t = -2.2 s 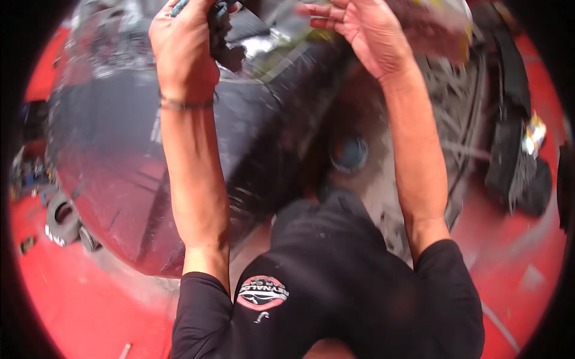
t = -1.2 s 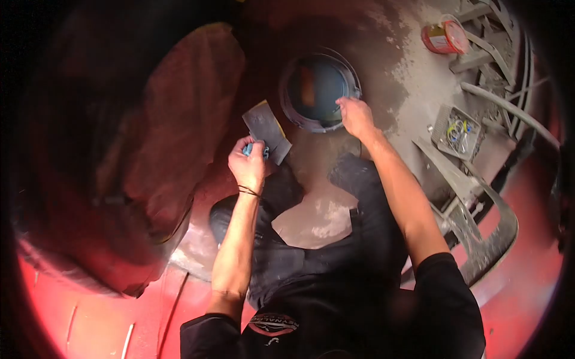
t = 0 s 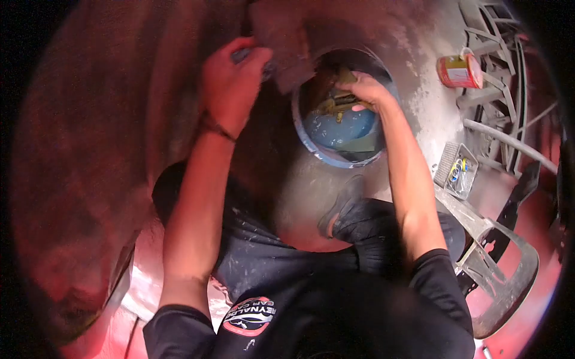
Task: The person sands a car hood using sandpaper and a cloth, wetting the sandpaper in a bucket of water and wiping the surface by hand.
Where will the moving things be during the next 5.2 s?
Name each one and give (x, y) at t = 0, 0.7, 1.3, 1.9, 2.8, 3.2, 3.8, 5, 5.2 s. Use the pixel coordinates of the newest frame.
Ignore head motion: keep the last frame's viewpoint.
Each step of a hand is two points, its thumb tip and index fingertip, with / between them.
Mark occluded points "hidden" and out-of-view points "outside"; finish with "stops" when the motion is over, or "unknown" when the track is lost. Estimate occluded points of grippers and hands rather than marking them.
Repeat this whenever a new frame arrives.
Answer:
light blue cloth: (252, 59) (259, 42) (251, 53) (262, 47) (287, 54) (344, 103) (359, 119) (417, 92) (527, 97)
gray sandpaper sheet: (283, 45) (295, 41) (282, 41) (292, 35) (317, 52) (393, 97) (392, 96) hidden hidden
thin yellow sanding pad: (345, 85) (361, 114) (328, 133) (369, 112) hidden hidden (402, 83) hidden hidden
left hand: (270, 51)/(263, 47) (269, 32)/(265, 29) (263, 41)/(259, 38) (274, 35)/(269, 32) (302, 52)/(294, 45) (364, 80)/(357, 91) (383, 112)/(381, 114) (419, 77)/(405, 63) (539, 92)/(507, 47)
right hand: (339, 86)/(342, 83) (350, 85)/(341, 89) (322, 111)/(325, 98) (361, 109)/(357, 72) (378, 129)/(367, 67) (416, 128)/(424, 51) (412, 89)/(383, 79) (406, 94)/(391, 89) (507, 93)/(474, 59)

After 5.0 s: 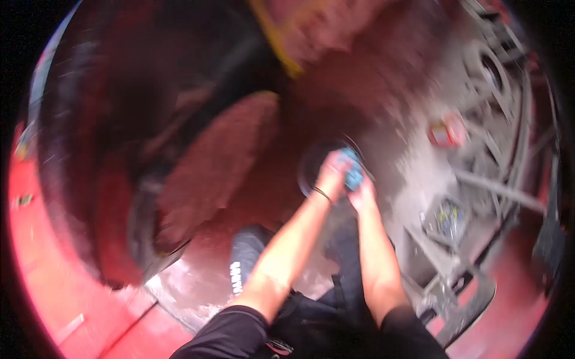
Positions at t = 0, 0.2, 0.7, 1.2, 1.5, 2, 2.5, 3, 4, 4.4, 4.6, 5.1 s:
light blue cloth: (351, 170) (377, 170) hidden (30, 137) (30, 123) (41, 95) (45, 148) (45, 96) (42, 167) (39, 105) (37, 118) (42, 178)
gray sandpaper sheet: hidden hidden hidden hidden hidden hidden (40, 89) hidden hidden hidden hidden (32, 122)
left hand: (350, 163)/(349, 154) (386, 164)/(373, 145) unknown
right hand: (359, 168)/(353, 164) (383, 167)/(363, 154) unknown

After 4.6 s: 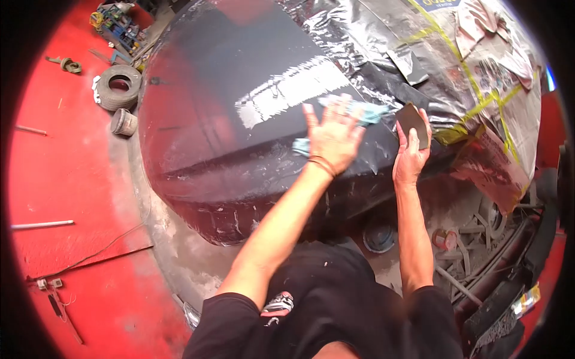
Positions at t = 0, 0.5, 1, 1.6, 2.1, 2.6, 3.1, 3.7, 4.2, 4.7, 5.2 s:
light blue cloth: (341, 121) (220, 113) (218, 113) (217, 115) (202, 125) stops
gray sandpaper sheet: (411, 125) (369, 147) (329, 124) (347, 125) (312, 123) (381, 120) hidden hidden hidden hidden hidden
left hand: (360, 129)/(358, 108) (222, 121)/(210, 108) (221, 120)/(209, 108) (223, 121)/(213, 107) (206, 132)/(194, 120) stops
right hand: (415, 129)/(421, 111) (365, 161)/(364, 133) (312, 139)/(324, 112) (332, 134)/(343, 113) (298, 138)/(309, 114) (380, 131)/(378, 107) (259, 153)/(252, 129) (349, 131)/(337, 109) (345, 115)/(334, 93) (307, 70)/(299, 53) (293, 55)/(286, 41)

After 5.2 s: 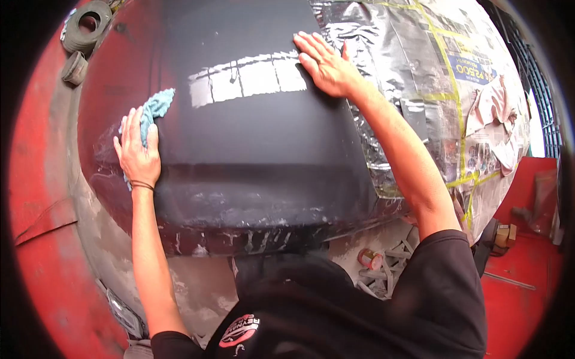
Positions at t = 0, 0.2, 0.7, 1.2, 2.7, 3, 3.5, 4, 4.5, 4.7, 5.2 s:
light blue cloth: (153, 111) (153, 110) (154, 110) (153, 111) (123, 104) (116, 106) (117, 105) (118, 105) (116, 105) stops
left hand: (152, 126)/(140, 107) (154, 126)/(141, 107) (153, 126)/(140, 107) (155, 126)/(140, 108) (126, 111)/(115, 97) (118, 111)/(108, 100) stops
right hand: (302, 60)/(300, 38) (336, 153)/(332, 121) (342, 192)/(354, 164) (318, 208)/(341, 186) (283, 106)/(284, 80) (294, 72)/(290, 52) outside outside outside (213, 0)/outside (171, 17)/(166, 13)

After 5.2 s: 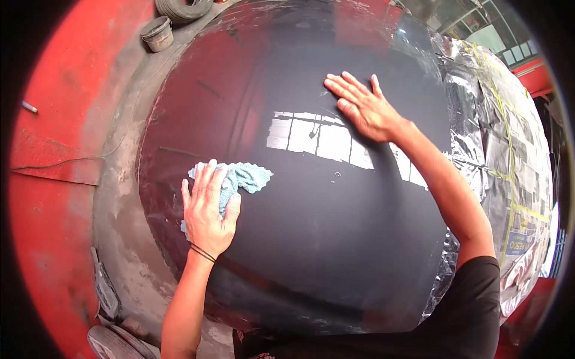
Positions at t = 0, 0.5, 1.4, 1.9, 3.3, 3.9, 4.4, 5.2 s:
right hand: (342, 102)/(331, 82) (322, 93)/(313, 75) (409, 128)/(405, 108) unknown

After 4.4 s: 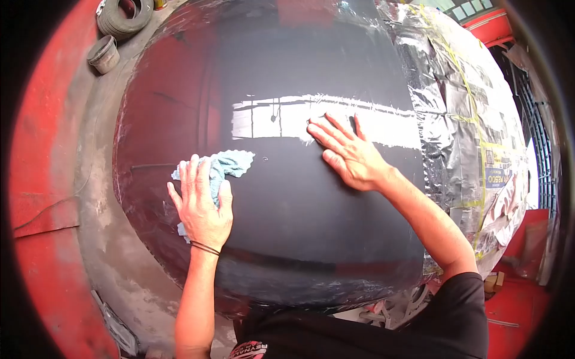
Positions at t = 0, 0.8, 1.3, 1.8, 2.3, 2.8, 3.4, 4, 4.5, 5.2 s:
light blue cloth: (218, 171) (213, 172) (212, 171) (215, 172) (224, 184) (418, 180) (215, 122) (196, 133) (183, 140) (181, 140)
left hand: (222, 183)/(206, 158) (221, 184)/(203, 159) (220, 184)/(201, 159) (222, 184)/(204, 160) (230, 191)/(212, 188) (419, 182)/(416, 171) (237, 122)/(216, 100) unknown
right hand: (325, 153)/(313, 127) (275, 52)/(274, 38) (278, 15)/(280, 7) (305, 61)/(303, 46) (329, 133)/(330, 107) (358, 208)/(366, 178) (401, 132)/(401, 114) (376, 86)/(373, 70) (329, 88)/(323, 69) (281, 75)/(272, 59)

